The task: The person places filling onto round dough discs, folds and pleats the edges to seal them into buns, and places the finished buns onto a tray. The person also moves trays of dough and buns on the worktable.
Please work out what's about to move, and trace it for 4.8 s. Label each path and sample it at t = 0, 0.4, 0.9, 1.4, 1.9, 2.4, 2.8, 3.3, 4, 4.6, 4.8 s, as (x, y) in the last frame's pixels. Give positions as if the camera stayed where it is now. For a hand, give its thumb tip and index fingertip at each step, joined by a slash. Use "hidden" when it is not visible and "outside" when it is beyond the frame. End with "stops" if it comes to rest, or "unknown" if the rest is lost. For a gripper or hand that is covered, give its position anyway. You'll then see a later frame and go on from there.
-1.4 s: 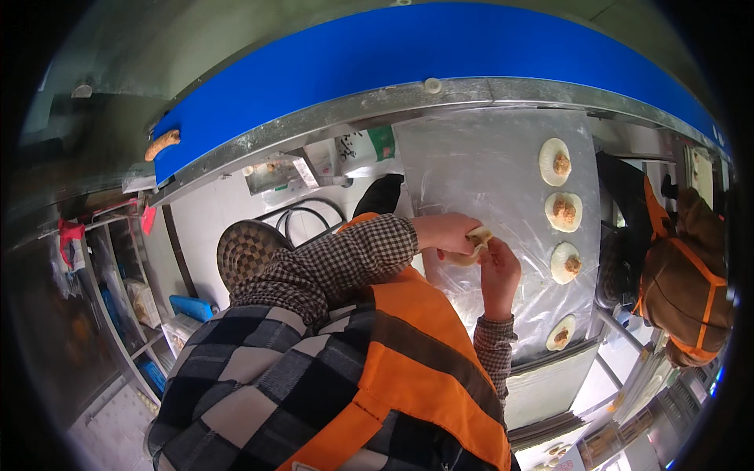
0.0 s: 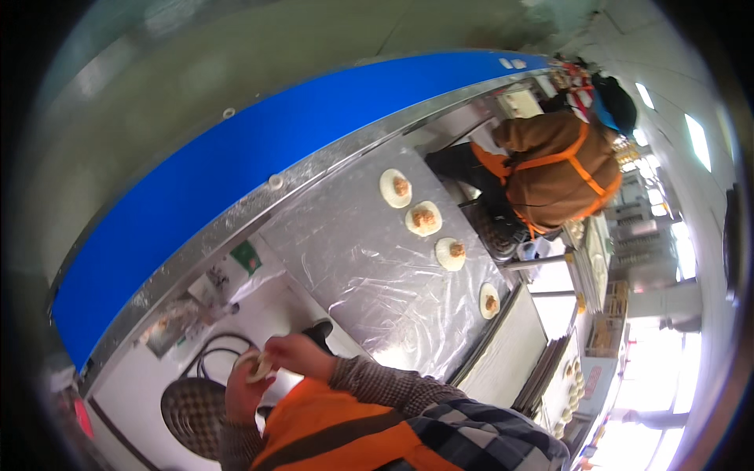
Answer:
pleated filled bun: (256, 365) (208, 432) (206, 460) hidden hidden hidden hidden outside (205, 461) (318, 387) (349, 346)
ragged dough piece: hidden hidden hidden hidden (179, 291) (154, 295) (154, 292) (154, 308) hidden hidden hidden
left hand: (263, 368)/(263, 356) (207, 437)/(207, 428) (186, 467)/(182, 458) (188, 439)/(190, 440) (185, 430)/(188, 431) (183, 427)/(187, 427) (182, 439)/(185, 438) outside (200, 466)/(197, 454) (319, 385)/(325, 376) (344, 339)/(356, 338)
right hand: (270, 361)/(268, 356) (205, 444)/(202, 438) (161, 335)/(162, 334) (180, 294)/(180, 288) (173, 288)/(176, 284) (153, 295)/(155, 297) (153, 291)/(153, 293) (154, 307)/(152, 304) (194, 443)/(189, 436) (336, 396)/(334, 386) (372, 351)/(371, 346)

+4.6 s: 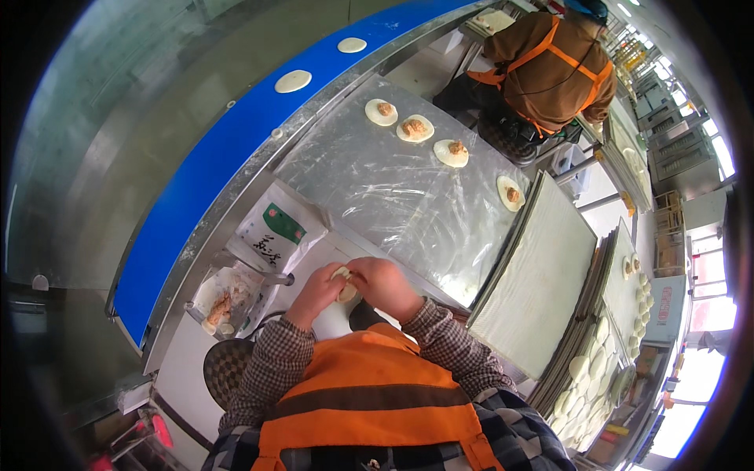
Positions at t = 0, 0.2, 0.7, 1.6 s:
pleated filled bun: (344, 284) (367, 240) (414, 195) (414, 195)
plain round dough disc: (293, 81) (293, 81) (238, 136) hidden
plain round dough disc: (351, 45) (351, 45) (351, 45) (295, 81)
left hand: (341, 278)/(349, 272) (352, 222)/(368, 227) (233, 147)/(219, 147) (226, 157)/(227, 147)
right hand: (353, 278)/(350, 269) (385, 236)/(383, 232) (433, 182)/(439, 177) (294, 105)/(289, 101)

